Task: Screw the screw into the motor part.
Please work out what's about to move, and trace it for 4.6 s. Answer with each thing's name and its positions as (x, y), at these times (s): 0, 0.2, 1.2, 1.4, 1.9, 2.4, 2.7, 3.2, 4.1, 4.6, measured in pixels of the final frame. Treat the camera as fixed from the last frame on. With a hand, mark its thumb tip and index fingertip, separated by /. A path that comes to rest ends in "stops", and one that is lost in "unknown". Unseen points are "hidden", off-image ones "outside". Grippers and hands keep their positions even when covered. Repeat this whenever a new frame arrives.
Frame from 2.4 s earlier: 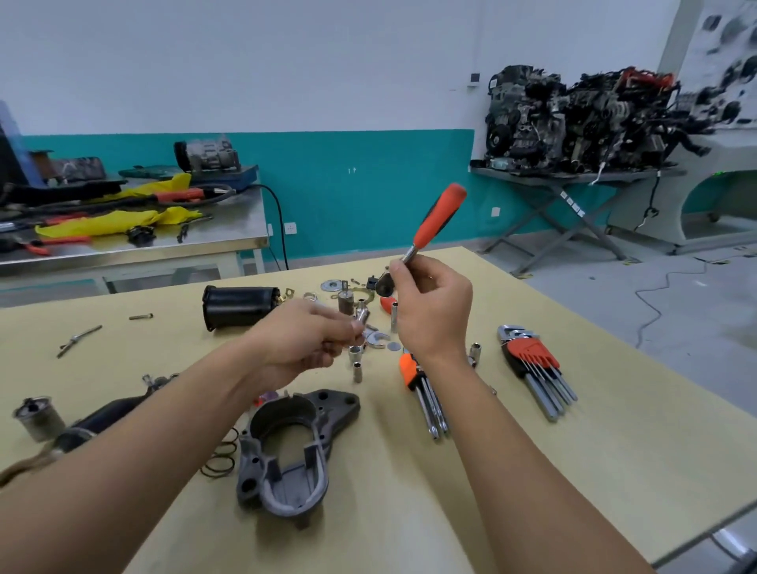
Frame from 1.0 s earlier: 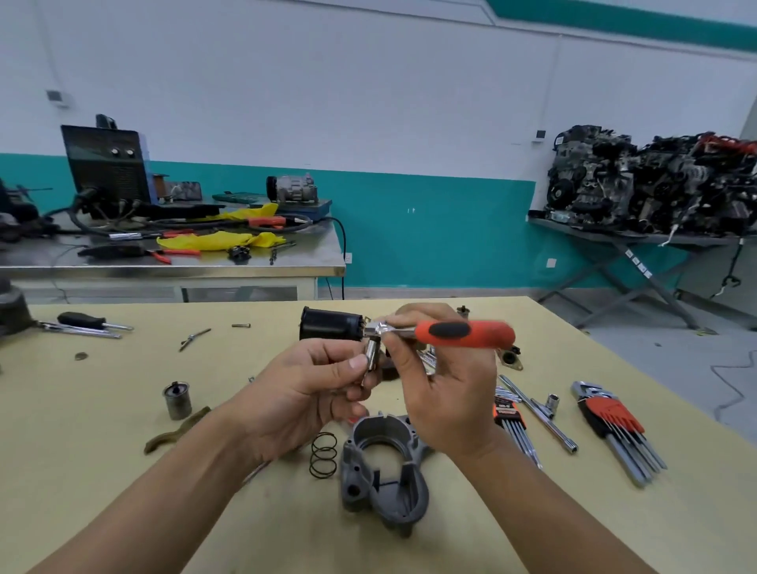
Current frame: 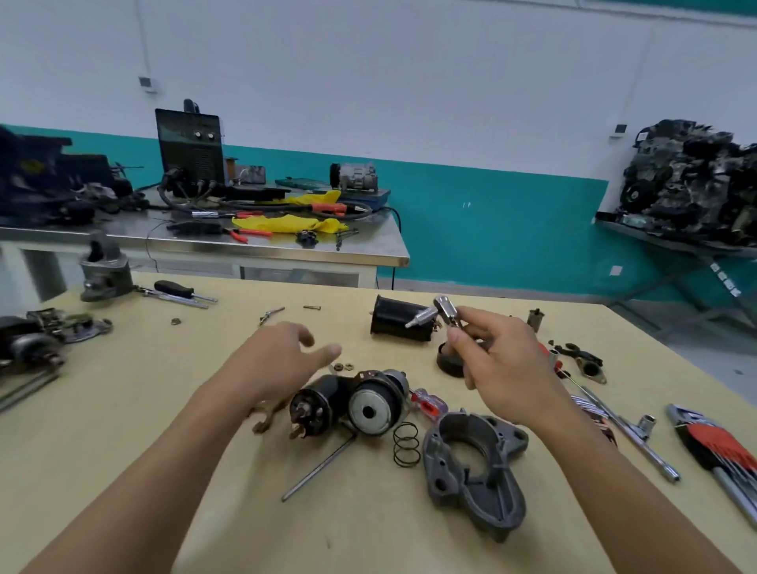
ratchet wrench with red and black handle: (459, 330) (451, 333) (444, 408) (447, 410) (454, 412) (455, 413) (455, 416) (455, 418) (366, 315) (380, 327)
chrome socket: (425, 316) (418, 326) (385, 365) (388, 368) (390, 373) (392, 375) (392, 377) (392, 383) (394, 379) (385, 386)
starter drive assembly with solenoid and pinion: (351, 402) (352, 405) (387, 418) (391, 420) (390, 423) (391, 427) (392, 428) (394, 430) (388, 422) (386, 425)
small silver screw: (410, 324) (403, 334) (371, 378) (373, 380) (377, 386) (379, 387) (378, 389) (378, 395) hidden hidden
left hand: (341, 342)/(315, 340) (354, 383)/(333, 394) (366, 404)/(363, 373) (368, 407)/(382, 373) (367, 405)/(389, 380) (366, 404)/(391, 382) (386, 397)/(390, 380) (395, 405)/(401, 378) (402, 389)/(393, 386) (405, 387)/(394, 385)
right hand: (449, 323)/(432, 315) (442, 332)/(428, 309) (410, 369)/(395, 332) (411, 372)/(396, 336) (414, 375)/(396, 340) (415, 378)/(398, 342) (415, 379)/(398, 345) (410, 380)/(398, 378) (381, 350)/(396, 378) (394, 374)/(386, 374)

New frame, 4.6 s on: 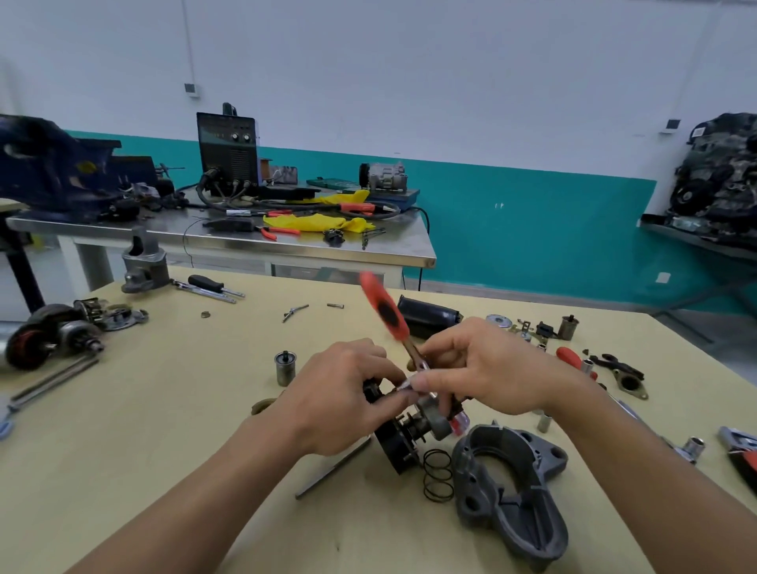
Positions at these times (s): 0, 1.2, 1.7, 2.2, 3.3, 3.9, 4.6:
ratchet wrench with red and black handle: (399, 328) (402, 342) (400, 329) (399, 319) (453, 401) (403, 314) (404, 336)
left hand: (422, 391)/(412, 388) (428, 401)/(412, 393) (428, 402)/(416, 391) (428, 401)/(417, 389) (431, 421)/(410, 382) (425, 412)/(391, 364) (425, 402)/(395, 353)
right hand: (412, 377)/(403, 376) (405, 359)/(429, 396) (404, 365)/(426, 395) (405, 367)/(425, 397) (421, 394)/(396, 372) (401, 344)/(446, 388) (400, 358)/(422, 385)

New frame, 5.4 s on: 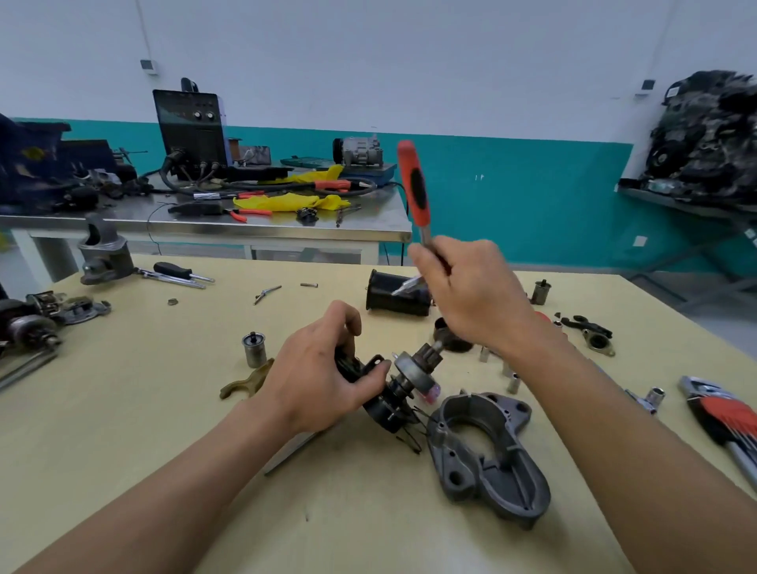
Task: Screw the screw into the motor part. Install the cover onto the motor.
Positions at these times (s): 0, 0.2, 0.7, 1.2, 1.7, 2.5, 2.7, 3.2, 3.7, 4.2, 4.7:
ratchet wrench with red and black handle: (421, 220) (482, 247) (431, 341) (412, 349) stops
chrome socket: (406, 288) (423, 323) (455, 388) hidden hidden hidden hidden hidden hidden hidden hidden
starter drive assembly with solenoid and pinion: (381, 391) (369, 374) (312, 346) (320, 355) (301, 325) (216, 328) (199, 335) (219, 349) (217, 349) (202, 349) (202, 349)
black cylindrical motor body: (397, 295) (397, 295) (397, 295) (397, 295) (397, 295) (399, 294) (399, 293) (381, 288) (373, 444) (369, 437) (363, 428)
left hand: (390, 366)/(358, 334) (367, 341)/(337, 321) (286, 308)/(265, 300) (294, 318)/(277, 308) (280, 303)/(271, 311) (179, 304)/(156, 301) (164, 314)/(144, 316) (187, 328)/(173, 327) (187, 323)/(187, 325) (344, 418)/(376, 313) (379, 435)/(382, 330)
right hand: (409, 244)/(423, 283) (470, 272)/(484, 313) (445, 349)/(470, 375) (442, 327)/(457, 345) (379, 324)/(390, 317) (409, 310)/(412, 258) (402, 319)/(403, 284) (408, 300)/(388, 271) (413, 432)/(374, 402) (386, 459)/(325, 366) (394, 402)/(373, 322)

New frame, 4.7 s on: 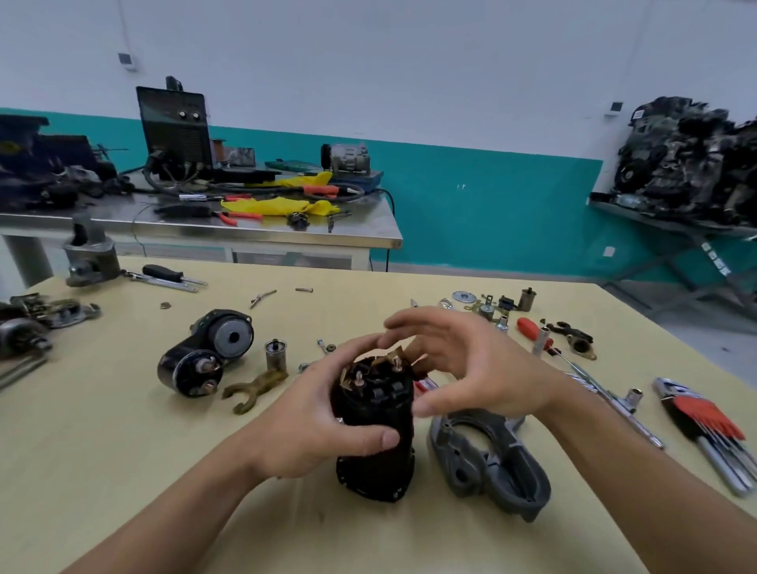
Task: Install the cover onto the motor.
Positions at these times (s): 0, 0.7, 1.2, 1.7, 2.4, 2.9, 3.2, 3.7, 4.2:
black cylindrical motor body: (376, 428) (375, 434) (374, 438) (369, 436) (372, 440) (371, 444) (380, 445) stops
left hand: (394, 435)/(392, 335) (368, 437)/(395, 332) (392, 438)/(389, 371) (383, 427)/(390, 370) (388, 379)/(392, 348) (395, 418)/(394, 343) (407, 437)/(405, 339) (406, 438)/(401, 336) (407, 409)/(405, 341)
right hand: (407, 403)/(384, 328) (411, 387)/(402, 376) (422, 376)/(414, 373) (405, 385)/(405, 393) (402, 409)/(404, 408) (404, 415)/(400, 419) (432, 393)/(406, 379) (412, 443)/(392, 389) (405, 438)/(392, 391)

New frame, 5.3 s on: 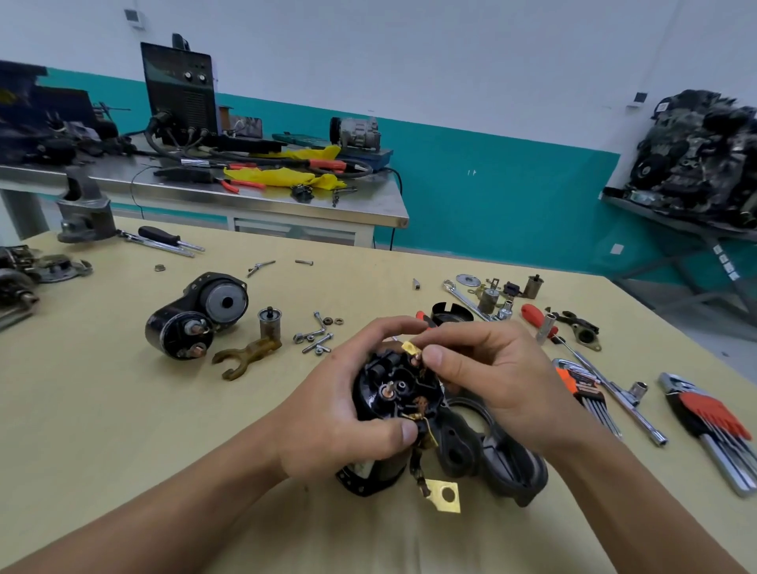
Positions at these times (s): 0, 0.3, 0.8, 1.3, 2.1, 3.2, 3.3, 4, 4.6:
round black motor cover: (451, 315) (451, 315) (451, 315) (451, 315) (450, 318) (412, 305) (413, 307) (404, 322) (395, 339)
left hand: (418, 415)/(425, 321) (414, 417)/(423, 328) (411, 411)/(416, 326) (414, 403)/(417, 316) (400, 383)/(400, 337) (401, 364)/(418, 309) (396, 367)/(411, 313) (398, 379)/(418, 352) (408, 372)/(426, 342)
right hand: (423, 348)/(409, 340) (421, 361)/(409, 348) (415, 353)/(398, 340) (404, 347)/(391, 349) (445, 326)/(447, 288) (393, 253)/(395, 314) (397, 261)/(397, 312) (415, 242)/(362, 293) (389, 298)/(366, 307)

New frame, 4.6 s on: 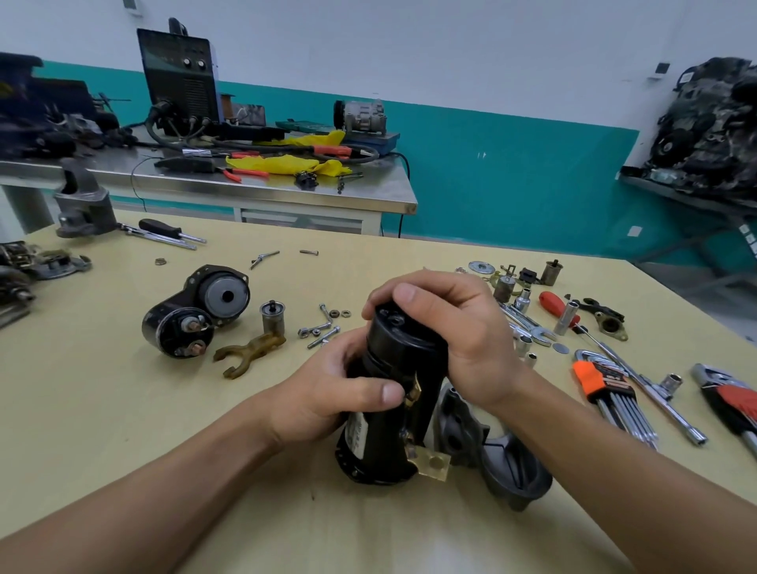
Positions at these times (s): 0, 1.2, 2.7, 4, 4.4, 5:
black cylindrical motor body: (386, 411) (383, 411) (371, 414) (382, 404) (379, 403) (328, 337)
round black motor cover: (406, 336) (398, 335) (361, 345) (383, 336) (381, 338) (314, 276)
left hand: (422, 374)/(440, 338) (397, 378)/(419, 357) (370, 340)/(384, 322) (428, 396)/(400, 327) (419, 382)/(400, 325) (338, 278)/(334, 262)
right hand: (398, 290)/(373, 300) (389, 284)/(357, 307) (360, 329)/(339, 289) (475, 255)/(415, 300) (424, 348)/(392, 327) (413, 345)/(400, 285)

